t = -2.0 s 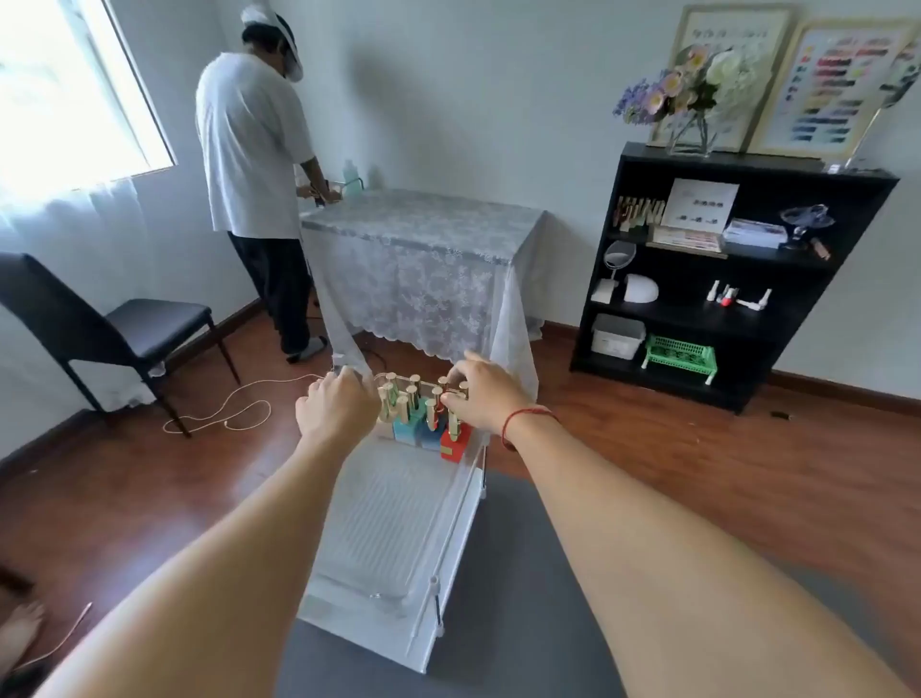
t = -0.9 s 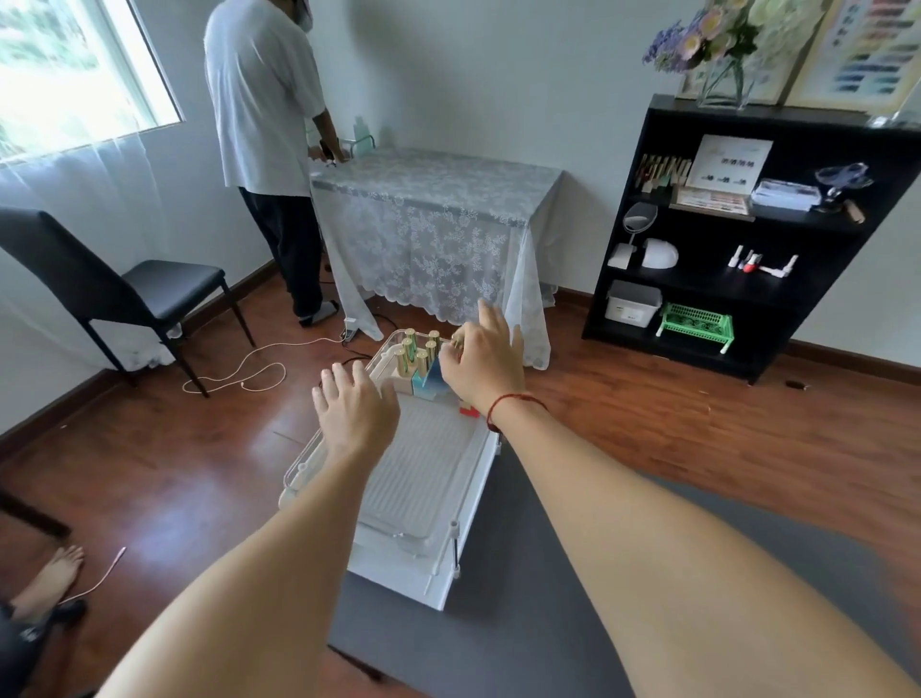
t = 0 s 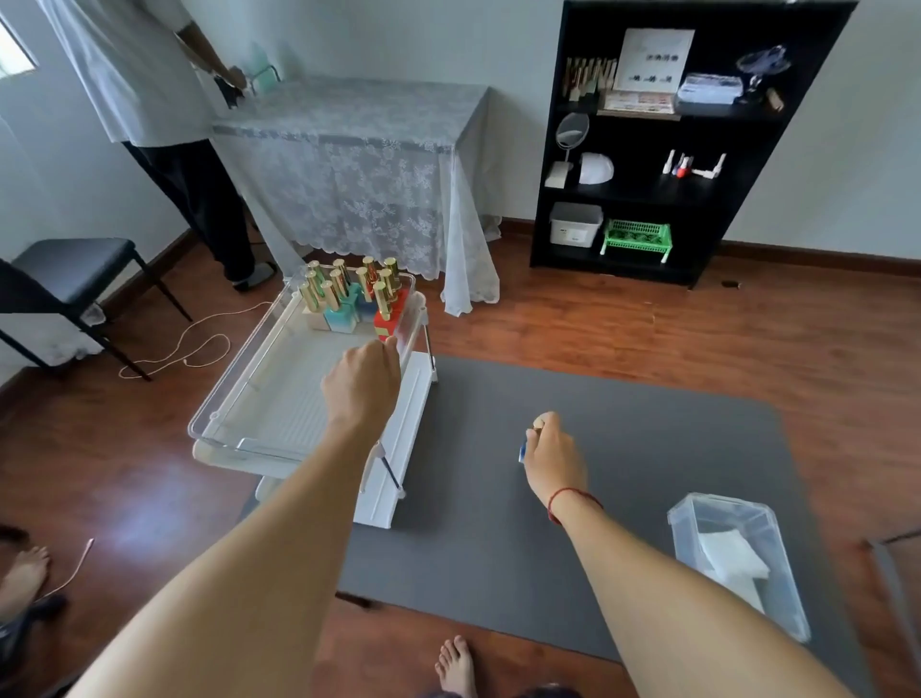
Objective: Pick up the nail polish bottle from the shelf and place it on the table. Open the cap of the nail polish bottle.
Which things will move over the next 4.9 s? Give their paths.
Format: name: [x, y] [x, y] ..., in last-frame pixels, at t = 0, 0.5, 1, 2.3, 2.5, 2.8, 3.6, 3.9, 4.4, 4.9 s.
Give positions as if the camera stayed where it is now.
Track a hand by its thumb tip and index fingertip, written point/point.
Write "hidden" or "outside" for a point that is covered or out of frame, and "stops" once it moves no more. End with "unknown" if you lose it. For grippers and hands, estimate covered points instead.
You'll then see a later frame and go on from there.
blue nail polish bottle: [524, 452] [527, 461] [534, 461] [560, 446] stops
gold nail polish cap with brush: [538, 423] [541, 430] [537, 443] [568, 415] [566, 412] [565, 412] [567, 410] [563, 429] stops
left hand: [388, 335]/[383, 371] [406, 338]/[396, 326] [481, 422]/[469, 430] [511, 414]/[500, 410] [509, 411]/[501, 410] [514, 413]/[507, 409] [557, 422]/[565, 391] stops
right hand: [539, 429]/[538, 430] [539, 436]/[542, 435] [531, 466]/[534, 457] [554, 444]/[563, 420] [560, 441]/[566, 413] [558, 440]/[572, 406] [564, 432]/[575, 400] [566, 433]/[572, 401] stops

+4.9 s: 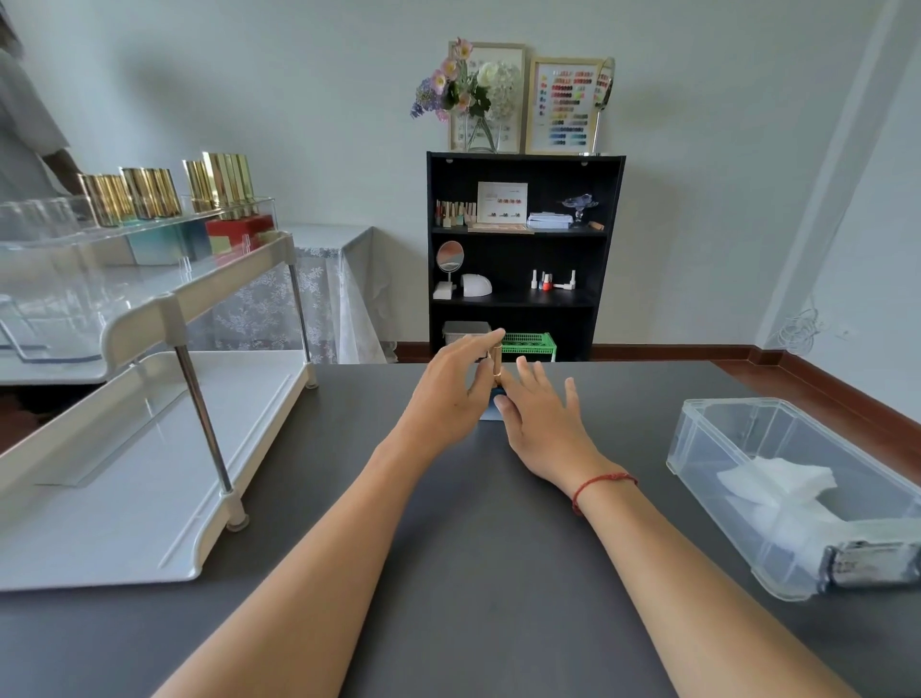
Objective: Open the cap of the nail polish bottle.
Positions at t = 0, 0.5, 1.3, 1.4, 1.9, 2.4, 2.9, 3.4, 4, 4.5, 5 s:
gold nail polish cap with brush: [497, 361] [496, 358] [498, 360] [497, 357] [497, 358] [499, 358] [499, 357] [500, 353] [476, 327] [444, 327] [438, 358]
left hand: [488, 359]/[499, 324] [498, 358]/[487, 313] [489, 366]/[495, 327] [498, 366]/[493, 327] [489, 364]/[491, 330] [493, 372]/[500, 342] [498, 372]/[501, 340] [504, 369]/[500, 355] [484, 347]/[483, 334] [462, 331]/[441, 322] [450, 355]/[432, 336]

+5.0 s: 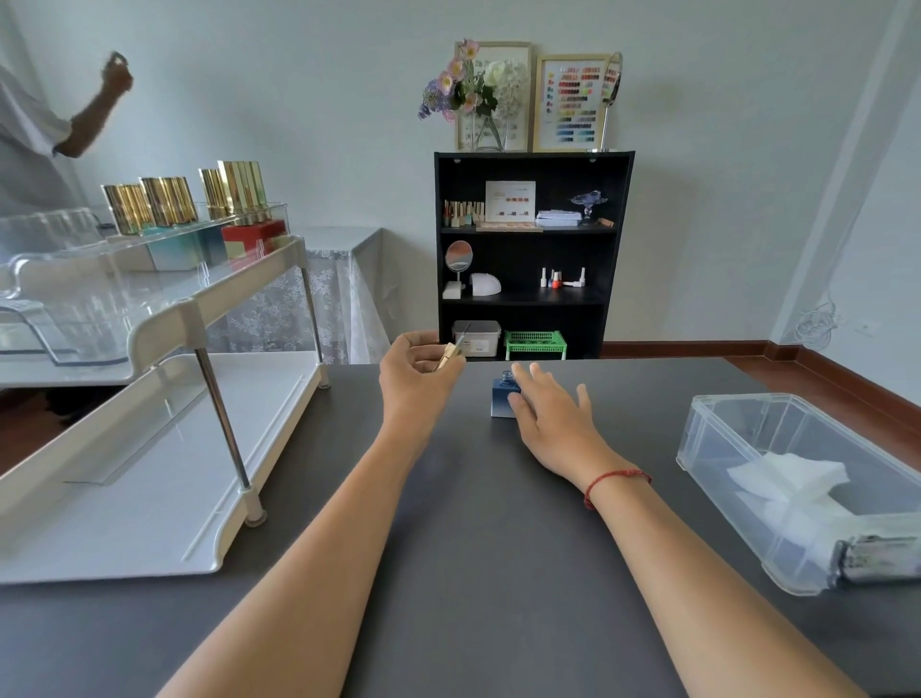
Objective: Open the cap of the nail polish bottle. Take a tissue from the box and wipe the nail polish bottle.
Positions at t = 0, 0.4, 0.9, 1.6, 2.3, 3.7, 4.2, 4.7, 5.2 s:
blue nail polish bottle: [504, 400] [503, 399] [503, 400] [506, 400] [527, 404] [534, 408] stops
gold nail polish cap with brush: [448, 357] [431, 372] [420, 380] [412, 380] stops
white tissue: hidden hidden hidden hidden hidden hidden hidden [746, 400] [749, 418]
left hand: [460, 354]/[441, 336] [443, 371]/[427, 350] [427, 381]/[419, 391] [418, 390]/[411, 396] [418, 392]/[413, 402] [725, 417]/[699, 442] [713, 422]/[694, 433] [719, 383]/[706, 393] [737, 376]/[730, 377]
right hand: [515, 390]/[513, 362] [515, 391]/[513, 361] [516, 391]/[512, 362] [519, 392]/[511, 365] [540, 394]/[535, 366] [793, 452]/[805, 464] [775, 467]/[778, 441] [770, 392]/[767, 414] [772, 378]/[756, 378]

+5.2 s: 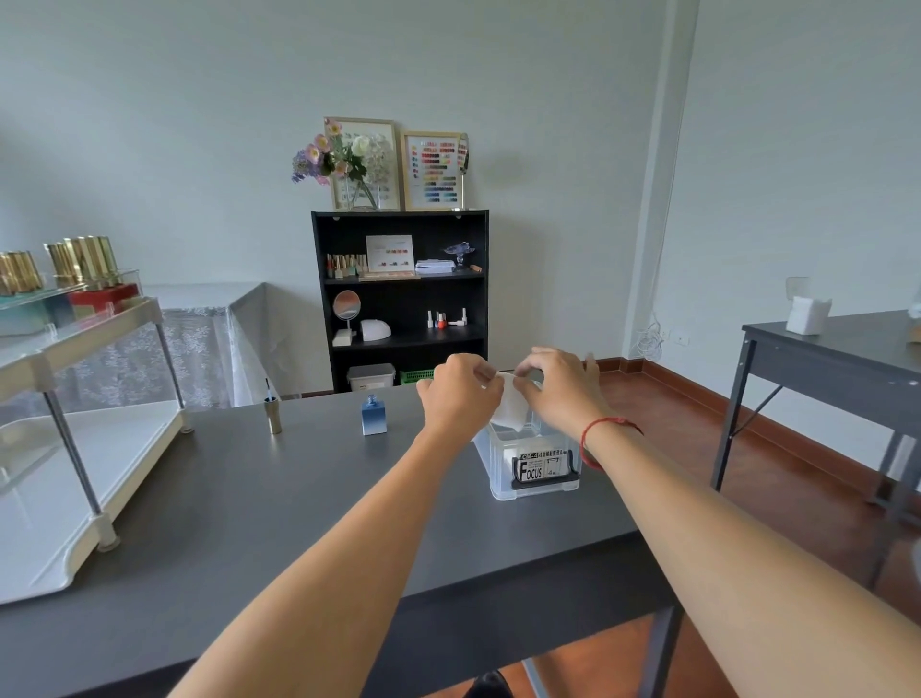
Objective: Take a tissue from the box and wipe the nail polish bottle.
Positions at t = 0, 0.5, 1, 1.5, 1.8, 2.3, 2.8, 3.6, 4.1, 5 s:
blue nail polish bottle: [374, 419] [374, 419] [374, 419] [374, 419] [374, 416] [373, 413] [369, 408] [349, 394] stops
white tissue: [509, 400] [512, 386] [445, 346] [390, 367] [407, 381] [411, 388] [403, 391] [357, 381] stops
left hand: [496, 372]/[496, 374] [493, 366]/[488, 361] [427, 334]/[431, 339] [361, 423]/[339, 394] [378, 424]/[358, 394] [382, 418]/[368, 401] [375, 412]/[363, 394] [363, 395]/[363, 383] stops
right hand: [517, 371]/[513, 373] [525, 361]/[523, 367] [452, 339]/[454, 356] [409, 367]/[399, 387] [415, 384]/[408, 391] [414, 378]/[417, 377] [408, 384]/[412, 411] [359, 396]/[358, 376] stops

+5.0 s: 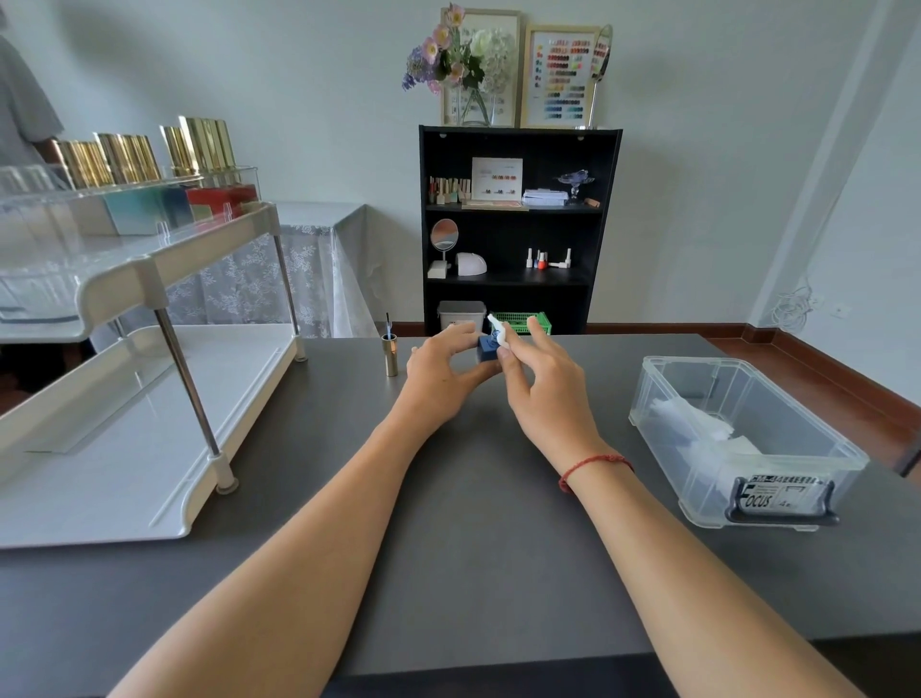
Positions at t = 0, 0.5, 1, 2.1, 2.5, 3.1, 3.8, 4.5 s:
blue nail polish bottle: [488, 348] [483, 361] [491, 369] [488, 333] [487, 337] [485, 341] [481, 340] [476, 341]
white tissue: [498, 330] [495, 347] [501, 349] [498, 317] [495, 320] [493, 325] [491, 330] [489, 334]
left hand: [501, 355]/[504, 331] [499, 364]/[495, 356] [505, 377]/[502, 365] [502, 345]/[497, 318] [503, 350]/[496, 326] [501, 356]/[495, 324] [499, 355]/[486, 319] [495, 354]/[480, 325]
right hand: [504, 350]/[500, 329] [499, 364]/[496, 347] [508, 362]/[506, 343] [503, 344]/[501, 310] [505, 344]/[499, 311] [503, 347]/[495, 318] [499, 351]/[490, 324] [493, 357]/[489, 329]

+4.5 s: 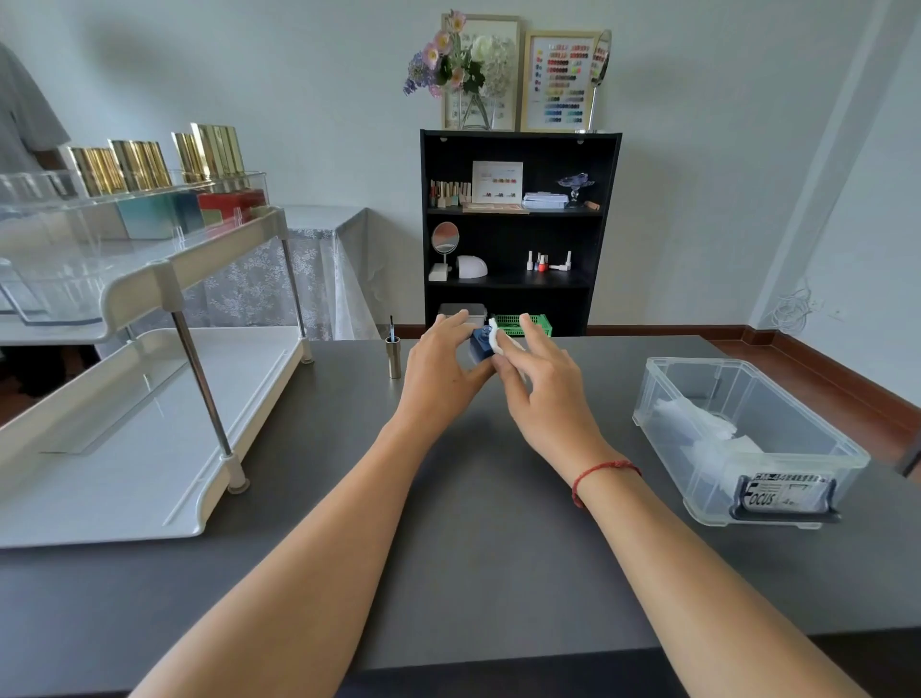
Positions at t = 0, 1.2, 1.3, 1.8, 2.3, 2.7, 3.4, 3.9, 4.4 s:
blue nail polish bottle: [482, 343] [491, 372] [491, 372] [491, 377] [494, 362] [489, 349] [489, 341] [483, 339] [494, 346]
white tissue: [495, 335] [500, 356] [502, 356] [501, 357] [503, 345] [504, 335] [506, 331] [502, 334] [510, 331]
left hand: [500, 356]/[486, 327] [507, 375]/[499, 375] [507, 376]/[497, 372] [509, 390]/[497, 353] [507, 376]/[499, 357] [503, 359]/[498, 337] [501, 350]/[496, 326] [493, 350]/[487, 325] [515, 354]/[508, 339]
right hand: [499, 358]/[495, 330] [505, 366]/[496, 353] [505, 367]/[498, 354] [507, 368]/[500, 352] [509, 362]/[504, 339] [506, 354]/[504, 327] [505, 350]/[501, 323] [497, 356]/[493, 330] [513, 350]/[510, 326]

